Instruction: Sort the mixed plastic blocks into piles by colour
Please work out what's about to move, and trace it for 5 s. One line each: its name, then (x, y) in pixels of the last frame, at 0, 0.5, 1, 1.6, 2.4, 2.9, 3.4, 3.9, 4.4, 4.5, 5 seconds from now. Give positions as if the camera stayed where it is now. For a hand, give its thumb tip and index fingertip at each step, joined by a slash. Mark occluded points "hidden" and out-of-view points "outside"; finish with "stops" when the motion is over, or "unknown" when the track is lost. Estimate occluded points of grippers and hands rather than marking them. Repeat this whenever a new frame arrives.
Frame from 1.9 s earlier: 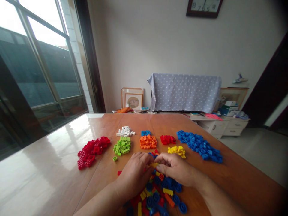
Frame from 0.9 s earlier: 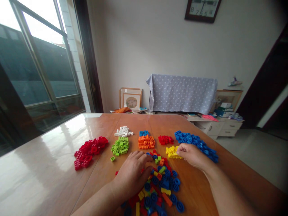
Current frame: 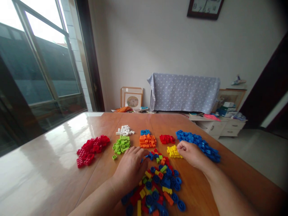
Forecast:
long yellow block: (148, 175) (148, 175) (148, 175) (148, 175) (171, 158) (183, 161) (181, 158) stops
long yellow block: (167, 190) (167, 190) (167, 190) (167, 190) (167, 190) (167, 190) (167, 190) (167, 190) (166, 186) (166, 183) (179, 157)
left hand: (147, 160)/(150, 158) (144, 169)/(148, 167) (144, 172)/(146, 173) (145, 175)/(149, 173) (153, 168)/(156, 165) (151, 166)/(153, 165) stops
right hand: (178, 151)/(178, 152) (170, 187)/(165, 174) (162, 164)/(164, 165) (162, 167)/(162, 168) (171, 162)/(172, 164) (186, 160)/(187, 162) (184, 160)/(186, 165) (177, 191)/(175, 190) (176, 187)/(173, 187) (176, 184)/(173, 185) (183, 163)/(183, 163)

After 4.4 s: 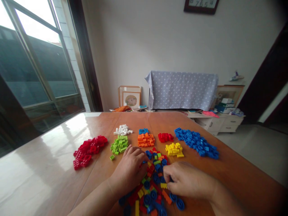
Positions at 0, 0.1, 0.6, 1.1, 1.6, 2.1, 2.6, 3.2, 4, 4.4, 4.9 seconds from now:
long yellow block: (164, 185) (164, 182) (177, 156) (180, 155) (182, 160) (181, 161) (181, 160) (183, 160) (182, 161) (181, 155) (180, 155)
right hand: (174, 186)/(171, 186) (174, 183)/(171, 183) (181, 161)/(181, 161) (185, 157)/(185, 157) (185, 157)/(186, 157) (184, 162)/(184, 160) (186, 161)/(185, 161) (188, 159)/(186, 158) (186, 164)/(185, 162) (185, 157)/(184, 156) (185, 156)/(183, 154)

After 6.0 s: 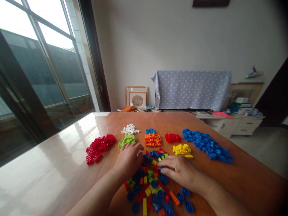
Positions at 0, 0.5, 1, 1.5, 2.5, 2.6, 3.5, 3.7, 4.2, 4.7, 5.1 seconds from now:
small green block: (166, 155) (165, 156) (165, 157) (156, 157) (119, 143) (119, 143) (120, 144) (120, 144) (120, 142) hidden hidden
long green block: (161, 162) (161, 162) (161, 162) (161, 162) (161, 162) (161, 162) (161, 162) (161, 162) (161, 162) (161, 162) (152, 163)
left hand: (141, 154)/(144, 152) (141, 155)/(145, 154) (137, 150)/(140, 149) (153, 160)/(155, 156) (118, 144)/(120, 143) (117, 145)/(120, 142) (119, 146)/(121, 144) (118, 148)/(120, 145) (117, 144)/(119, 141) (145, 155)/(148, 154) (153, 162)/(156, 161)
right hand: (163, 171)/(158, 169) (167, 165)/(163, 165) (166, 159)/(163, 156) (160, 160)/(157, 157) (165, 157)/(161, 153) (165, 157)/(161, 154) (164, 157)/(161, 157) (165, 157)/(162, 157) (164, 157)/(161, 158) (161, 163)/(163, 165) (162, 162)/(161, 165)

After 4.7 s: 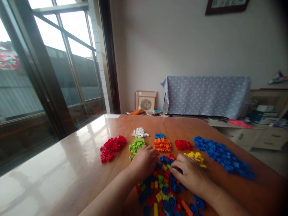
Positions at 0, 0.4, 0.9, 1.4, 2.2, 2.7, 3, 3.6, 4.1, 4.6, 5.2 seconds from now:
long green block: (169, 167) (165, 167) (142, 141) (134, 143) hidden hidden hidden hidden hidden hidden hidden
small green block: hidden hidden hidden hidden hidden (172, 164) (172, 164) (167, 159) stops
left hand: (156, 158)/(159, 158) (165, 167)/(167, 165) (143, 147)/(144, 148) (132, 146)/(133, 145) (145, 147)/(146, 148) (150, 151)/(151, 151) (152, 152)/(152, 154) (160, 163)/(164, 160) (165, 163)/(164, 161) stops
right hand: (172, 169)/(174, 171) (173, 168)/(172, 170) (174, 165)/(172, 165) (175, 164)/(173, 166) (182, 160)/(176, 155) (173, 165)/(177, 166) (174, 165)/(178, 166) (170, 162)/(170, 161) (169, 165)/(166, 162) (171, 166)/(168, 161) (172, 166)/(169, 162)

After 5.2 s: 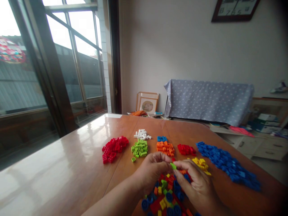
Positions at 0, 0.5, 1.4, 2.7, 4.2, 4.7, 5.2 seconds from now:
small green block: (171, 164) (172, 167) (136, 136) hidden hidden hidden hidden
left hand: (174, 168)/(170, 164) (176, 172)/(174, 172) (141, 139)/(138, 137) (176, 171)/(170, 167) (167, 176)/(169, 176) (167, 174)/(168, 175) (170, 176)/(170, 175)

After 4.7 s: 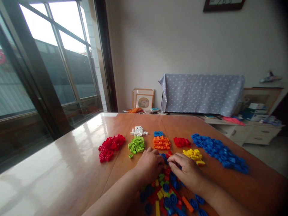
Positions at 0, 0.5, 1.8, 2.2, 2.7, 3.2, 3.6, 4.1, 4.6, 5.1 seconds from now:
yellow block: hidden hidden (178, 171) (178, 171) (178, 171) (178, 171) (177, 170) (179, 165) (200, 162) (193, 165)
left hand: (163, 167)/(164, 167) (166, 169)/(166, 167) (159, 156)/(159, 157) (155, 156)/(158, 156) (158, 164)/(162, 163) (165, 165)/(164, 164) (164, 166)/(165, 164) (162, 161)/(164, 159) (160, 160)/(163, 159) (162, 162)/(164, 161)
right hand: (172, 163)/(169, 165) (175, 162)/(170, 162) (202, 157)/(203, 156) (200, 152)/(199, 152) (184, 164)/(181, 165) (183, 173)/(176, 171) (179, 172)/(177, 170) (182, 166)/(185, 166) (201, 158)/(204, 159) (198, 165)/(200, 164)

